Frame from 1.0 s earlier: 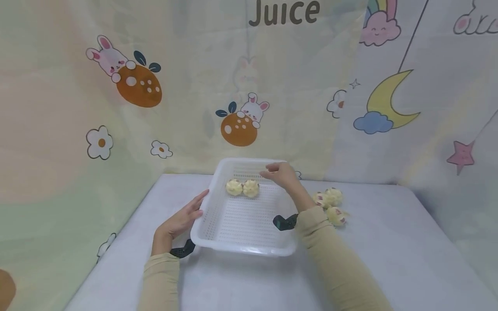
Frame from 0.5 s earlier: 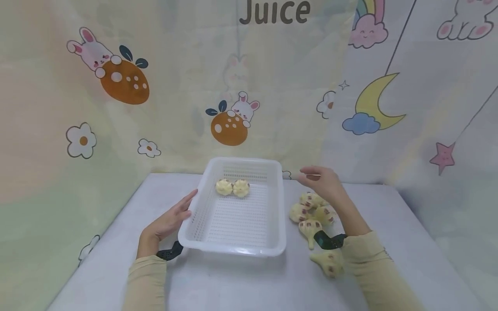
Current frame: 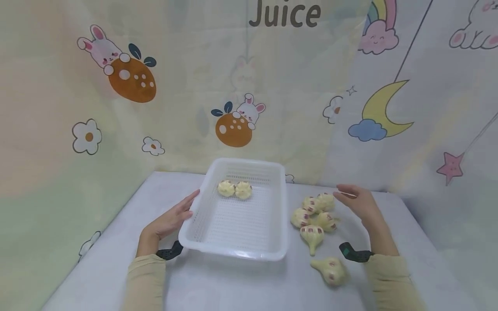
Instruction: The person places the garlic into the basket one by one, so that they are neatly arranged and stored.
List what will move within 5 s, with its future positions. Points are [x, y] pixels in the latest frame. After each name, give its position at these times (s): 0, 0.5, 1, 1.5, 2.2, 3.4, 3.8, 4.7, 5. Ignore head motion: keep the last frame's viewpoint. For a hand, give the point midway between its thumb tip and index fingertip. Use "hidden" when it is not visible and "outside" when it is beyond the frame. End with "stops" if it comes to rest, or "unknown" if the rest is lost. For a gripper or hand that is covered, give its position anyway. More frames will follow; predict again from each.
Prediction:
right hand: [339, 189] [346, 194] [342, 196] [337, 197] [333, 199] [330, 201] [331, 202] [335, 203] [338, 202]

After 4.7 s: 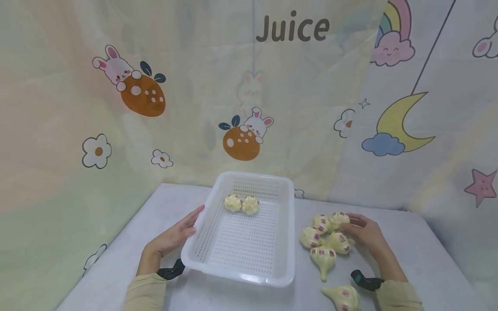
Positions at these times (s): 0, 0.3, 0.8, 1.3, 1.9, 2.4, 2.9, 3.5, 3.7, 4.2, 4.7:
cream garlic bulb with purple marks: [339, 221] [341, 221] [345, 216] [344, 209] [337, 205] [324, 207] [306, 207] [266, 204] [259, 206] [243, 192] [238, 194]
right hand: [347, 221] [352, 220] [355, 214] [356, 208] [348, 204] [335, 206] [314, 209] [275, 205] [265, 205] [250, 193] [246, 194]

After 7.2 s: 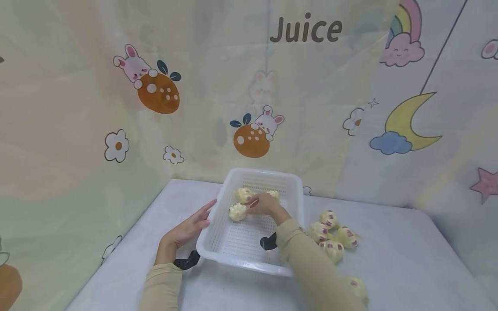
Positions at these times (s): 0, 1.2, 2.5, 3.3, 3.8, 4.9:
cream garlic bulb with purple marks: [272, 197] [269, 200] [263, 202] stops
right hand: [249, 209] [271, 196] [265, 200] [261, 198] [264, 187] [349, 222]

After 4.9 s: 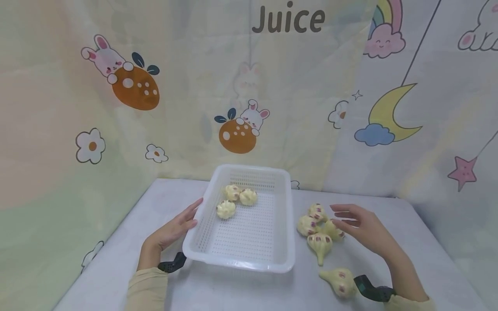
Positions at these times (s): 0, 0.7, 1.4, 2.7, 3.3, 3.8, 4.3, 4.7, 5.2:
cream garlic bulb with purple marks: [342, 282] [342, 282] [342, 280] [353, 273] [354, 263] [356, 255] [358, 253] [362, 250] [359, 231]
right hand: [335, 215] [341, 246] [339, 276] [352, 275] [352, 265] [354, 256] [358, 253] [363, 250] [360, 230]

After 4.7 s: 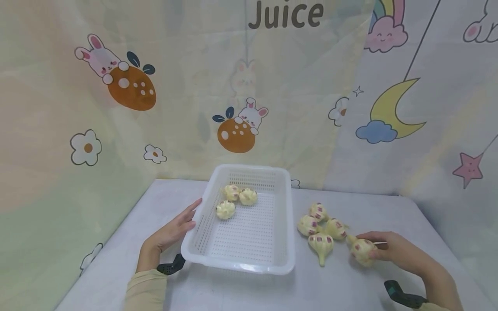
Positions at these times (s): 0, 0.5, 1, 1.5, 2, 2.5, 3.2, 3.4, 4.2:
cream garlic bulb with purple marks: [363, 251] [360, 231] [340, 216] [325, 215] [291, 196] [274, 176] [255, 184] [249, 191] [249, 217]
right hand: [365, 250] [362, 230] [347, 214] [330, 213] [297, 195] [279, 174] [259, 183] [255, 190] [252, 215]

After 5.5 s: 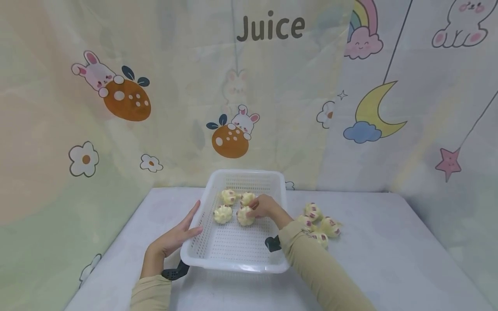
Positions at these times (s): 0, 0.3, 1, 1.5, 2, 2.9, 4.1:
right hand: [250, 213] [250, 212] [250, 212] [249, 213] [250, 208] [329, 205] [330, 222]

